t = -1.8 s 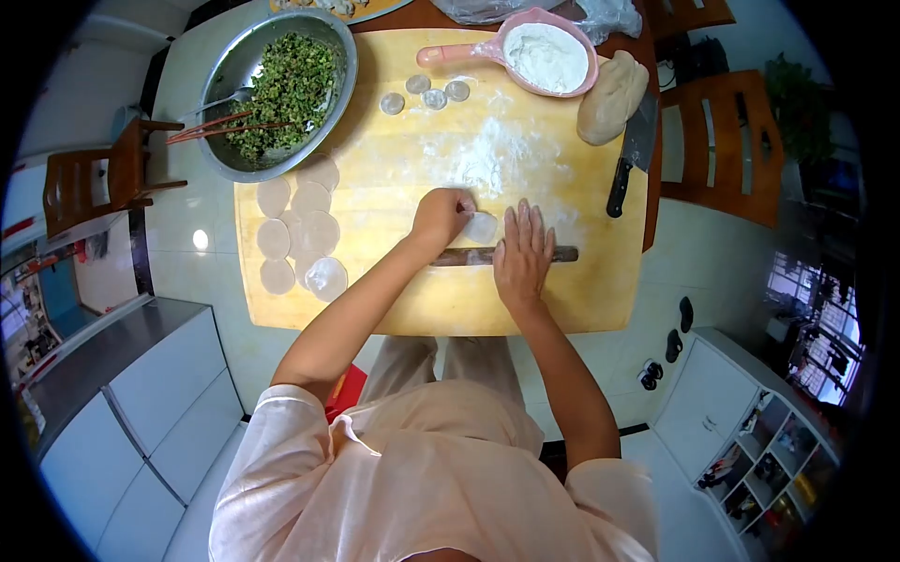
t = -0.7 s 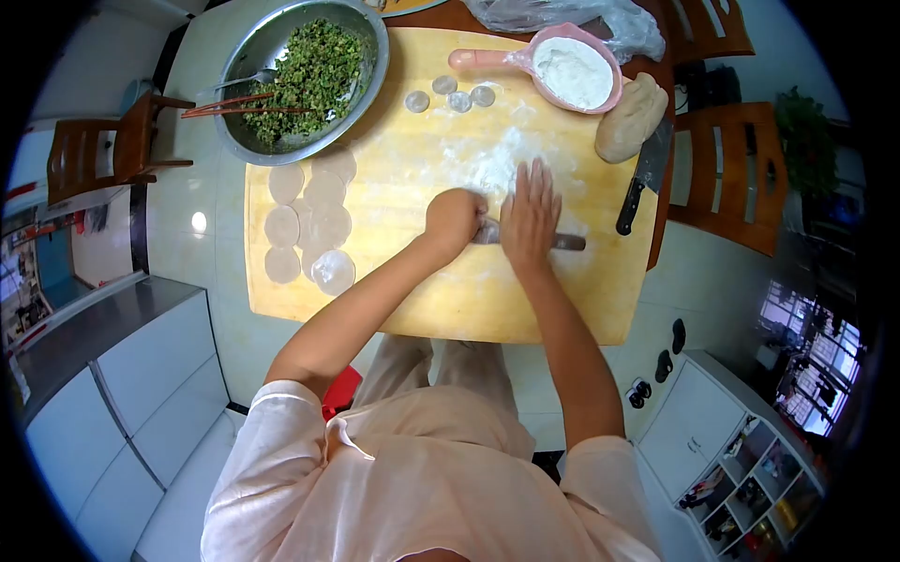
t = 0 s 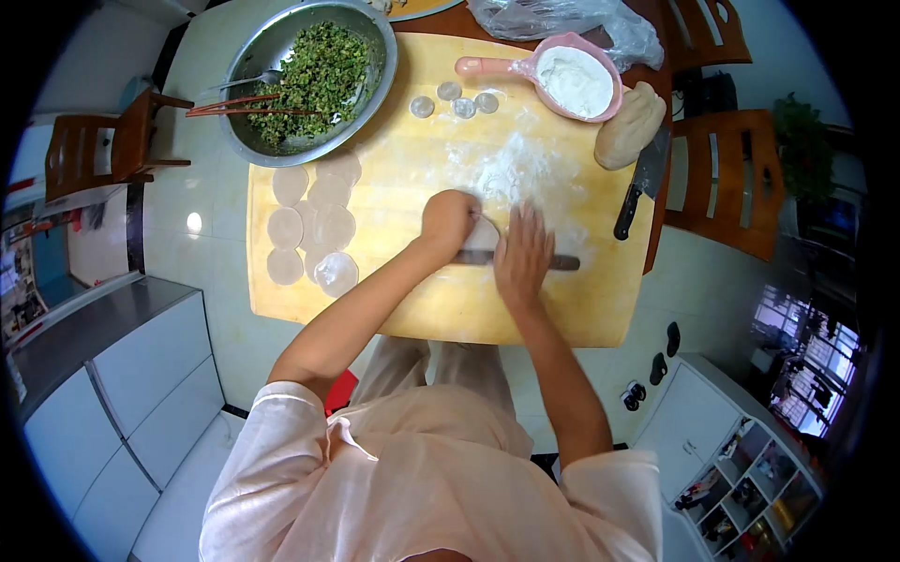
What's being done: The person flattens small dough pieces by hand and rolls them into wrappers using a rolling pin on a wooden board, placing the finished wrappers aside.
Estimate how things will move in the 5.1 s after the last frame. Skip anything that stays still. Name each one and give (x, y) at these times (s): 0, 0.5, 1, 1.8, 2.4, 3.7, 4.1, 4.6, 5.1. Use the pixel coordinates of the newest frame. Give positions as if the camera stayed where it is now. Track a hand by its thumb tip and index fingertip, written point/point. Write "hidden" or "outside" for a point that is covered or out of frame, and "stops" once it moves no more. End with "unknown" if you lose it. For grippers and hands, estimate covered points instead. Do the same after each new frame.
wooden rolling pin: (509, 260) (506, 262) (502, 271) (505, 235) (499, 271) (537, 247) (542, 230) (539, 227) (535, 228)
round dough wrapper: (480, 235) (473, 237) (459, 238) (468, 229) (465, 233) (368, 165) stops
round dough piece: (422, 107) (422, 107) (422, 107) (422, 107) (422, 107) (514, 209) (514, 224) stops
left hand: (470, 218)/(471, 219) (467, 219)/(464, 218) (452, 216)/(452, 219) (454, 222)/(450, 217) (456, 226)/(455, 214) (514, 209)/(512, 202) (513, 217)/(510, 214) (506, 210)/(500, 207) (501, 208)/(500, 207)
right hand: (504, 239)/(518, 208) (499, 243)/(512, 211) (495, 261)/(506, 229) (490, 196)/(504, 168) (482, 263)/(494, 233) (532, 254)/(533, 237) (535, 197)/(546, 170) (534, 185)/(545, 158) (529, 189)/(544, 162)

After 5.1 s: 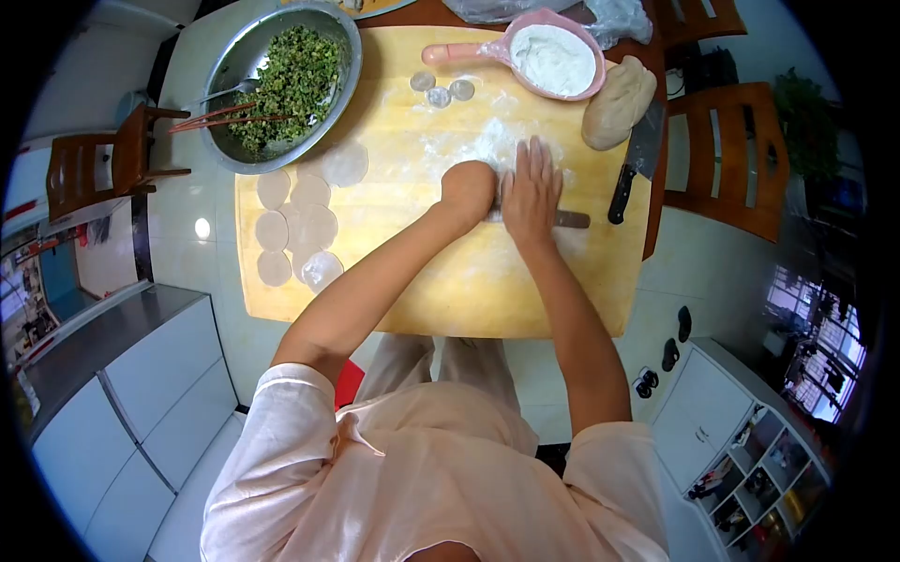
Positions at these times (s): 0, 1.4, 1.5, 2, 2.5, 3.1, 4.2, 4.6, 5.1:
wooden rolling pin: (519, 216) (513, 209) (512, 218) (509, 220) (506, 220) (504, 242) (504, 253) (503, 238) (500, 246)
round dough piece: (496, 208) (491, 203) (489, 204) (486, 203) (481, 205) (470, 212) (467, 210) (471, 213) (459, 217)
left hand: (483, 197)/(482, 197) (481, 195)/(480, 194) (476, 191)/(475, 189) (472, 191)/(469, 190) (471, 189)/(470, 190) (460, 191)/(462, 189) (453, 202)/(451, 200) (460, 195)/(456, 195) (454, 214)/(451, 207)
right hand: (511, 175)/(524, 146) (499, 167)/(514, 135) (501, 172)/(517, 140) (501, 179)/(514, 148) (496, 184)/(511, 154) (496, 225)/(506, 196) (488, 256)/(501, 222) (486, 224)/(498, 190) (482, 252)/(488, 221)

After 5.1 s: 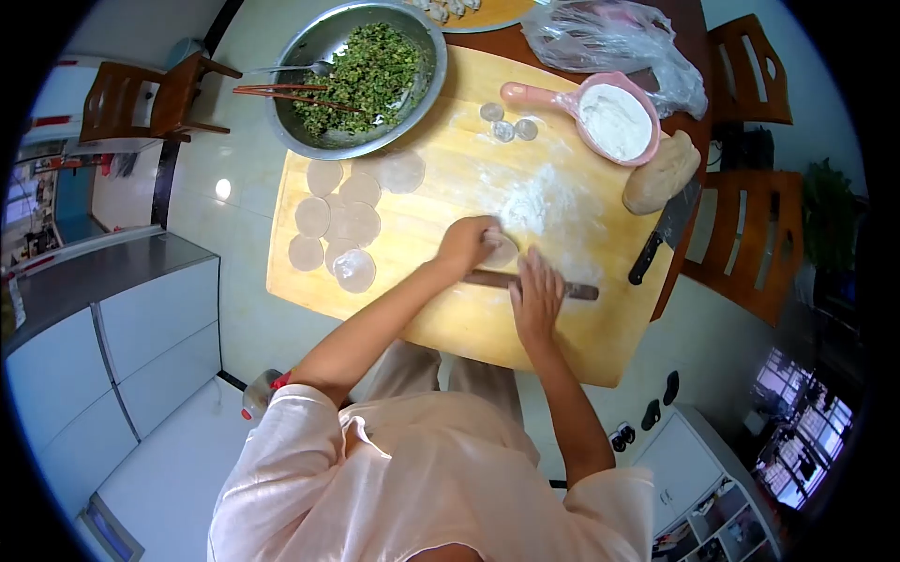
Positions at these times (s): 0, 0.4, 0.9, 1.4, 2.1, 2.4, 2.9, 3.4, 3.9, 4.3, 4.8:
wooden rolling pin: (529, 284) (577, 254) (592, 282) (554, 296) (545, 292) (542, 275) (539, 276) (536, 273) (532, 273) stops
round dough piece: (498, 249) (470, 239) (436, 228) (402, 218) stops
floury round dough piece: (503, 131) (503, 131) (503, 143) (537, 279) (527, 270) (529, 269) (526, 268) (520, 263) (517, 263) (511, 264) (504, 259)
left hand: (495, 245)/(494, 238) (452, 176)/(457, 160) (505, 144)/(502, 145) (535, 271)/(537, 266) (523, 256)/(521, 255) (523, 257)/(521, 254) (516, 259)/(514, 257) (512, 258)/(508, 257) (509, 255)/(504, 250) (504, 260)/(503, 255) (493, 261)/(494, 254)
right hand: (510, 285)/(523, 259) (575, 266)/(584, 246) (588, 293)/(598, 277) (550, 276)/(566, 252) (544, 271)/(561, 245) (550, 241)/(567, 215) (544, 238)/(563, 213) (540, 235)/(558, 210) (539, 229)/(556, 202) (534, 234)/(552, 207) (528, 240)/(544, 213)

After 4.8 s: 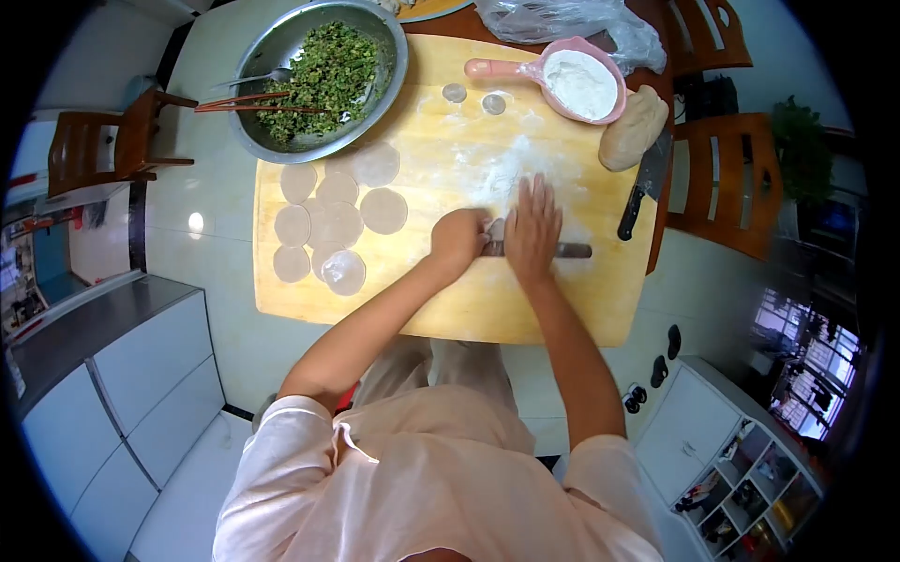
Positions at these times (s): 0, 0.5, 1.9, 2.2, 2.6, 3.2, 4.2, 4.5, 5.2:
wooden rolling pin: (520, 249) (520, 251) (519, 279) (518, 242) (517, 253) (519, 282) (548, 242) (544, 249) (537, 247)
floury round dough piece: (494, 233) (486, 232) (472, 239) (485, 238) (479, 243) (390, 262) stops
round dough piece: (454, 93) (454, 93) (454, 93) (454, 93) (454, 93) (454, 93) (530, 235) (519, 229) (518, 228)
left hand: (482, 238)/(482, 231) (474, 234)/(473, 227) (461, 227)/(459, 225) (473, 228)/(470, 228) (473, 246)/(470, 235) (421, 162)/(422, 160) (528, 224)/(523, 225) (517, 227)/(516, 220) (513, 219)/(515, 215)
right hand: (514, 211)/(525, 183) (508, 214)/(523, 183) (504, 273)/(516, 243) (502, 203)/(517, 174) (497, 225)/(508, 196) (520, 289)/(516, 270) (549, 205)/(559, 179) (542, 220)/(553, 194) (536, 216)/(552, 190)

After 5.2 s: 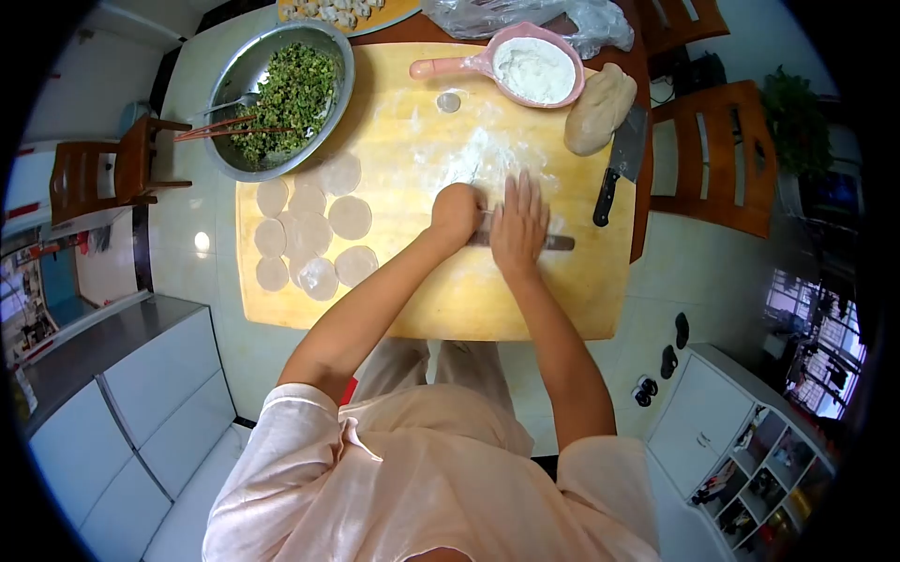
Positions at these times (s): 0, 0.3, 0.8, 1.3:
right hand: (499, 209)/(512, 181) (499, 194)/(511, 167) (496, 184)/(510, 156) (491, 186)/(506, 157)

